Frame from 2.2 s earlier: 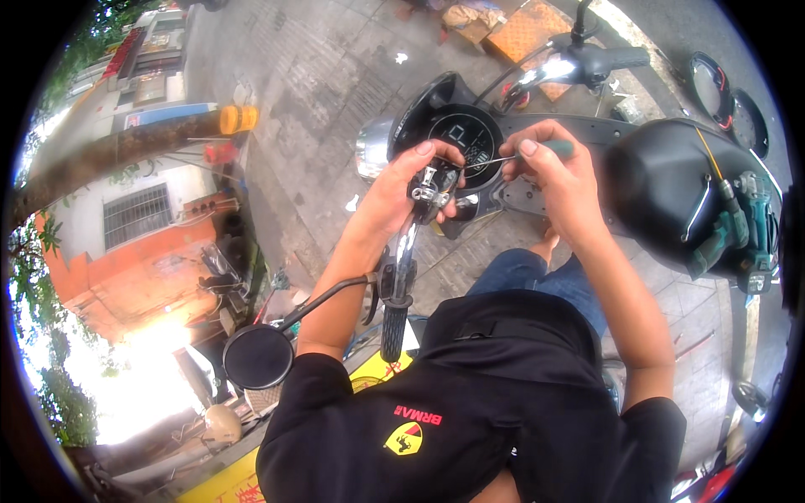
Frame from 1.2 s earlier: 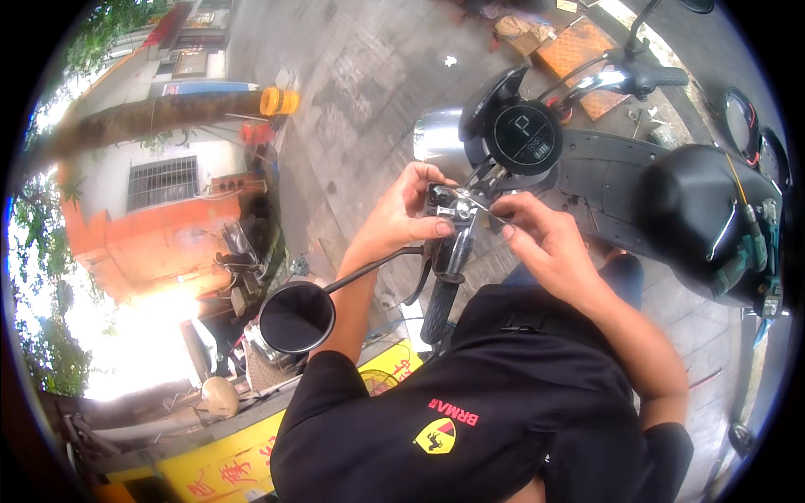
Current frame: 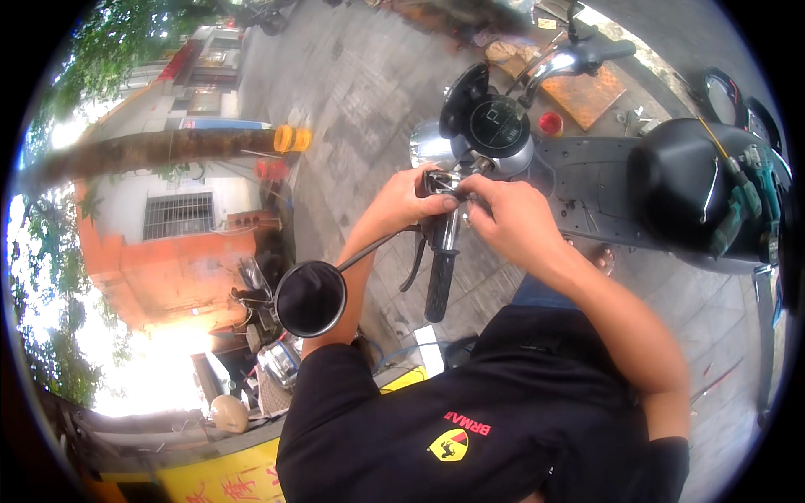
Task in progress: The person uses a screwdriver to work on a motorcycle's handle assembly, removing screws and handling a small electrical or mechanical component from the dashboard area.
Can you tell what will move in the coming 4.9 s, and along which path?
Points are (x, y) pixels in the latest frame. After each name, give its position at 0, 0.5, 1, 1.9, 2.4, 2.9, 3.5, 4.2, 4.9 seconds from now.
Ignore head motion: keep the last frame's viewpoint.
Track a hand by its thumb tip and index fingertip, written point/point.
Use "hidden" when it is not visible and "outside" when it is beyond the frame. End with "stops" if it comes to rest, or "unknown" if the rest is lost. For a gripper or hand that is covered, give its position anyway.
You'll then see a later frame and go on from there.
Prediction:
green-handled screwdriver: (472, 196) (454, 197) (455, 197) (458, 196) (460, 197) (460, 196) (460, 198) (461, 196) (460, 189)
left hand: (452, 203)/(448, 183) (452, 211)/(453, 182) (462, 216)/(455, 185) (461, 213)/(451, 185) (461, 214)/(451, 185) (460, 212)/(453, 183) (458, 210)/(455, 182) (458, 210)/(454, 180) (455, 203)/(453, 185)
right hand: (476, 208)/(469, 193) (467, 209)/(466, 201) (462, 212)/(461, 201) (464, 221)/(463, 212) (469, 224)/(460, 206) (471, 212)/(474, 204) (472, 209)/(473, 202) (473, 215)/(469, 202) (469, 203)/(470, 194)

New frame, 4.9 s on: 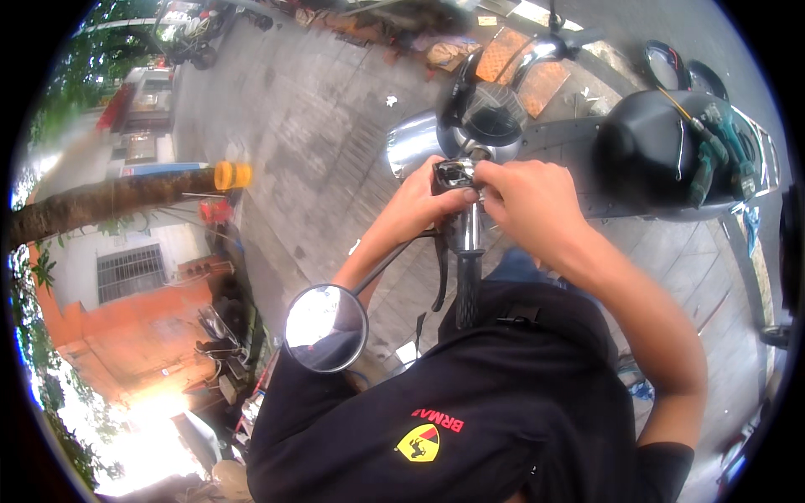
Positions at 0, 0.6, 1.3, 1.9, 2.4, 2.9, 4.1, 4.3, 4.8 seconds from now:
black handlebar switch housing: (455, 175) (453, 168) (459, 169) (453, 166) (446, 169) (438, 168) (450, 163) (451, 164) (456, 166)
left hand: (473, 196)/(456, 180) (481, 193)/(461, 168) (473, 185)/(457, 172) (477, 185)/(459, 171) (483, 189)/(466, 166) (484, 183)/(463, 160) (481, 190)/(456, 159) (480, 188)/(457, 161) (477, 182)/(456, 162)
right hand: (491, 194)/(490, 185) (495, 203)/(491, 188) (500, 187)/(498, 179) (489, 182)/(490, 175) (481, 157)/(470, 150) (474, 174)/(469, 164) (486, 198)/(482, 182) (491, 195)/(484, 182) (484, 188)/(483, 175)

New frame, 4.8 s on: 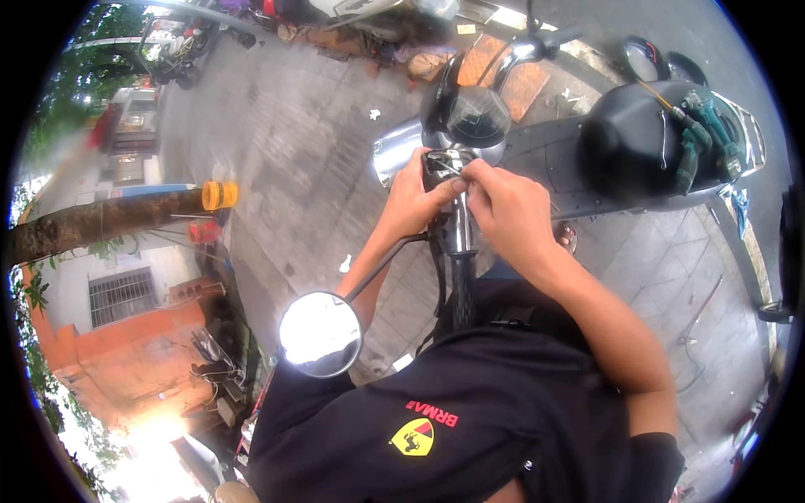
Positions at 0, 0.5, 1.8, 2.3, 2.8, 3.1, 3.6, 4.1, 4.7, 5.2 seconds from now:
green-handled screwdriver: (464, 175) (481, 169) hidden (471, 164) (488, 182) (484, 189) (514, 172) (512, 135) (496, 137) (507, 140)
black handlebar switch housing: (445, 166) (445, 166) (426, 164) (429, 163) (435, 161) (449, 134) (449, 134) (447, 132) (432, 144) (438, 141)
left hand: (466, 182)/(443, 165) (460, 181)/(442, 168) (469, 184)/(451, 170) (469, 184)/(444, 166) (454, 191)/(447, 156) (372, 188)/(382, 180) (445, 182)/(404, 161) (442, 160)/(420, 129) (431, 157)/(419, 140) (440, 161)/(422, 144)
right hand: (474, 188)/(471, 175) (491, 175)/(485, 166) (481, 158)/(472, 156) (481, 164)/(476, 162) (488, 192)/(485, 179) (482, 196)/(478, 179) (520, 173)/(513, 166) (519, 142)/(505, 131) (510, 164)/(487, 136) (502, 149)/(494, 147)

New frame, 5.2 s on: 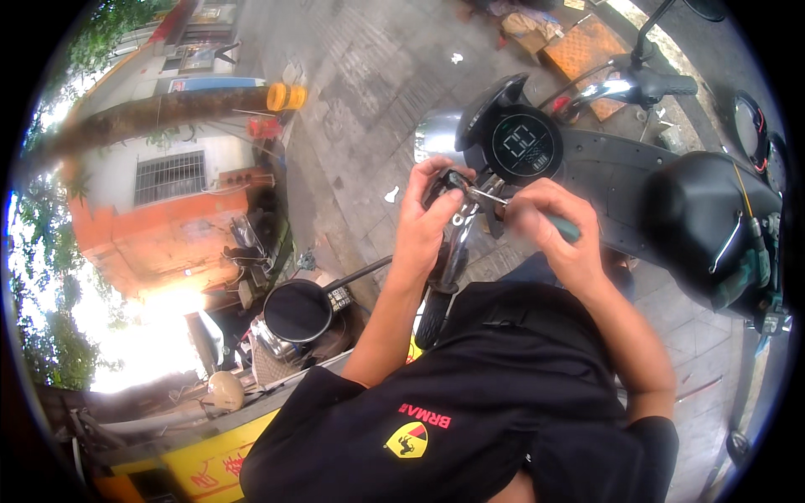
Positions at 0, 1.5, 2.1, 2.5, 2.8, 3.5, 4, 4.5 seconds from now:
green-handled screwdriver: (528, 210) (511, 215) (503, 211) (522, 197) (508, 206) (524, 167) (541, 149) (544, 153)
black handlebar switch housing: (449, 191) (452, 194) (447, 191) (445, 189) (446, 190) (455, 185) (471, 181) (474, 186)
left hand: (460, 192)/(451, 162) (477, 205)/(460, 172) (478, 198)/(460, 168) (473, 189)/(461, 166) (475, 186)/(463, 167) (491, 184)/(473, 155) (493, 175)/(493, 148) (492, 172)/(497, 153)
right hand: (516, 221)/(513, 210) (514, 226)/(509, 212) (503, 225)/(499, 209) (520, 207)/(515, 193) (505, 219)/(501, 203) (514, 173)/(517, 164) (526, 146)/(532, 141) (530, 149)/(537, 146)

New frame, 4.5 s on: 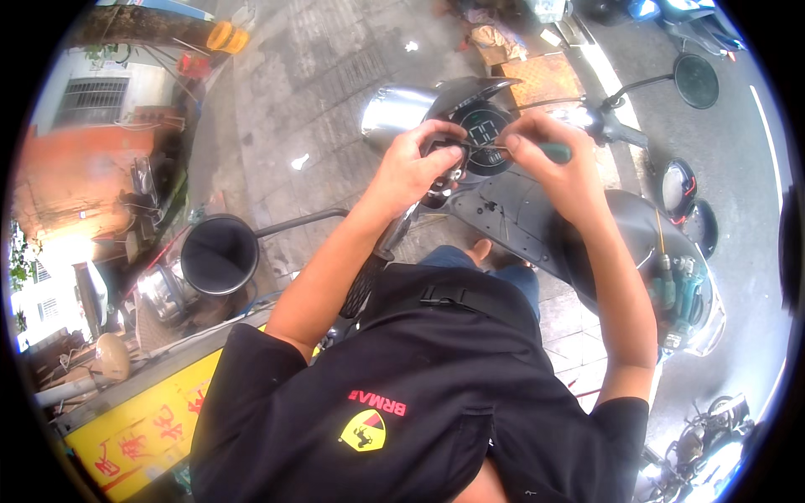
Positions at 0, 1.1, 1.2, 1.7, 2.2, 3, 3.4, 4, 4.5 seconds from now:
green-handled screwdriver: (521, 148) (525, 143) (524, 145) (522, 150) (524, 146) (522, 141) (521, 150) (519, 141) (483, 127)
black handlebar switch housing: (445, 158) (446, 166) (446, 165) (446, 167) (446, 166) (447, 167) (446, 167) (445, 166) (430, 164)
left hand: (456, 152)/(462, 137) (452, 151)/(462, 147) (451, 150)/(462, 148) (453, 154)/(462, 149) (453, 156)/(462, 151) (455, 156)/(463, 152) (452, 156)/(463, 151) (454, 153)/(463, 149) (425, 130)/(443, 136)
right hand: (512, 142)/(514, 141) (521, 133)/(513, 141) (519, 137)/(513, 142) (516, 142)/(509, 146) (518, 136)/(510, 144) (518, 132)/(509, 140) (515, 144)/(508, 147) (519, 132)/(508, 139) (489, 110)/(481, 119)

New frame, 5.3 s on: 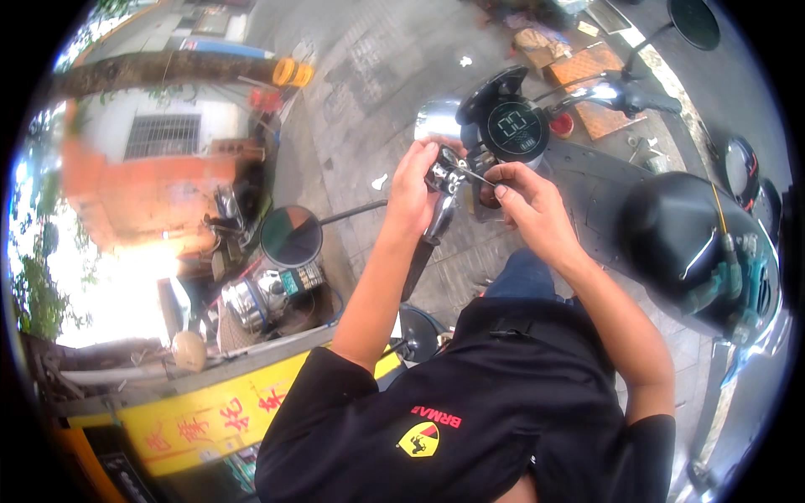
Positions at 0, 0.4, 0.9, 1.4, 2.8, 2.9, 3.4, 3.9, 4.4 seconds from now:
green-handled screwdriver: (496, 185) (500, 192) (479, 191) (482, 188) (537, 177) (569, 172) (555, 180) (541, 189) (523, 199)
left hand: (430, 146)/(447, 140) (464, 198)/(457, 143) (471, 191)/(451, 149) (483, 189)/(446, 152) (475, 190)/(447, 152) (473, 188)/(446, 150) (471, 190)/(440, 146) (466, 180)/(444, 143) (468, 175)/(451, 135)
right hand: (498, 191)/(487, 179) (506, 197)/(498, 186) (485, 209)/(487, 191) (488, 210)/(491, 191) (540, 192)/(535, 181) (560, 171)/(555, 175) (522, 131)/(525, 137) (538, 140)/(541, 132) (519, 205)/(518, 190)

